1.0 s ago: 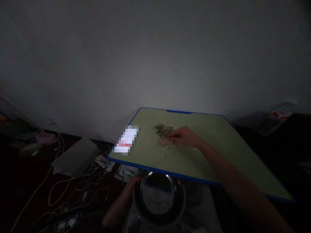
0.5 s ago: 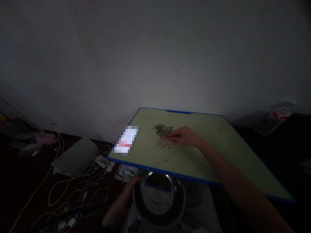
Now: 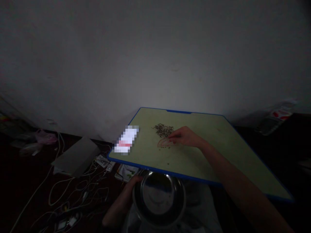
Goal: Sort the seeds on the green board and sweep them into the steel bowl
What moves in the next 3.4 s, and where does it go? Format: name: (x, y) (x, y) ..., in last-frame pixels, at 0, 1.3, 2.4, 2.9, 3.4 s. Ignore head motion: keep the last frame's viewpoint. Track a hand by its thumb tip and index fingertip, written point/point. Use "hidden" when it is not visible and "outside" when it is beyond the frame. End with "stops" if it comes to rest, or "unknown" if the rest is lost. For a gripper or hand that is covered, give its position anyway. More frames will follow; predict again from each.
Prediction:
clear pink plastic protractor: (164, 142) (165, 144) (164, 146) (165, 147) (170, 147)
right hand: (171, 140)/(167, 140) (171, 142)/(167, 142) (171, 143)/(167, 144) (171, 145)/(167, 145) (176, 145)/(173, 146)

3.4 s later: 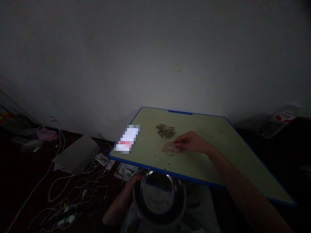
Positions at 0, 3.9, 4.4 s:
clear pink plastic protractor: (170, 148) (171, 126) (164, 131)
right hand: (176, 146)/(173, 147) (176, 127)/(173, 126) (169, 131)/(166, 132)

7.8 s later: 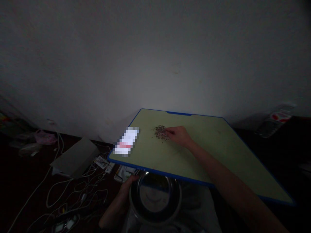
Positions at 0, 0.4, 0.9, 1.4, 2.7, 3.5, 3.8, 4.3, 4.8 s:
clear pink plastic protractor: (162, 133) (161, 134) (160, 135) (159, 135) (157, 137) (158, 136) (158, 136) (157, 138) (157, 140)
right hand: (166, 133)/(163, 132) (166, 133)/(162, 132) (165, 134)/(161, 133) (164, 135)/(161, 133) (162, 136)/(159, 135) (164, 135)/(160, 134) (164, 136)/(160, 134) (162, 137)/(159, 135) (163, 139)/(159, 137)

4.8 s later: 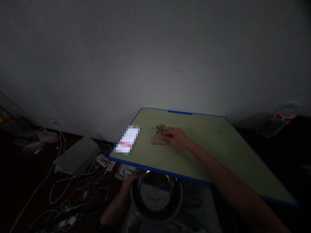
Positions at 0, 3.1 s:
clear pink plastic protractor: (157, 139) (159, 153)
right hand: (164, 137)/(160, 136) (164, 153)/(164, 151)

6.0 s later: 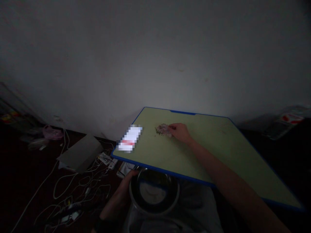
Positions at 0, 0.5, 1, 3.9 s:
clear pink plastic protractor: (165, 129) (162, 131) (158, 129) (151, 136)
right hand: (167, 127)/(166, 129) (164, 128)/(163, 130) (161, 126)/(161, 129) (156, 134)/(155, 137)

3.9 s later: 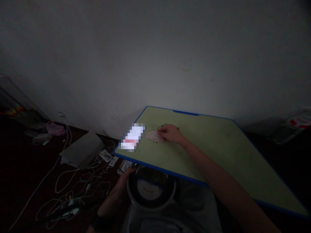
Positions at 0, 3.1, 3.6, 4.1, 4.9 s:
clear pink plastic protractor: (154, 136) (174, 129) (163, 132) (174, 126) (177, 129)
steel bowl: (151, 187) hidden hidden (156, 199) (158, 200)
right hand: (159, 134)/(157, 136) (179, 128)/(177, 130) (167, 130)/(165, 133) (180, 124)/(178, 125) (181, 127)/(179, 129)

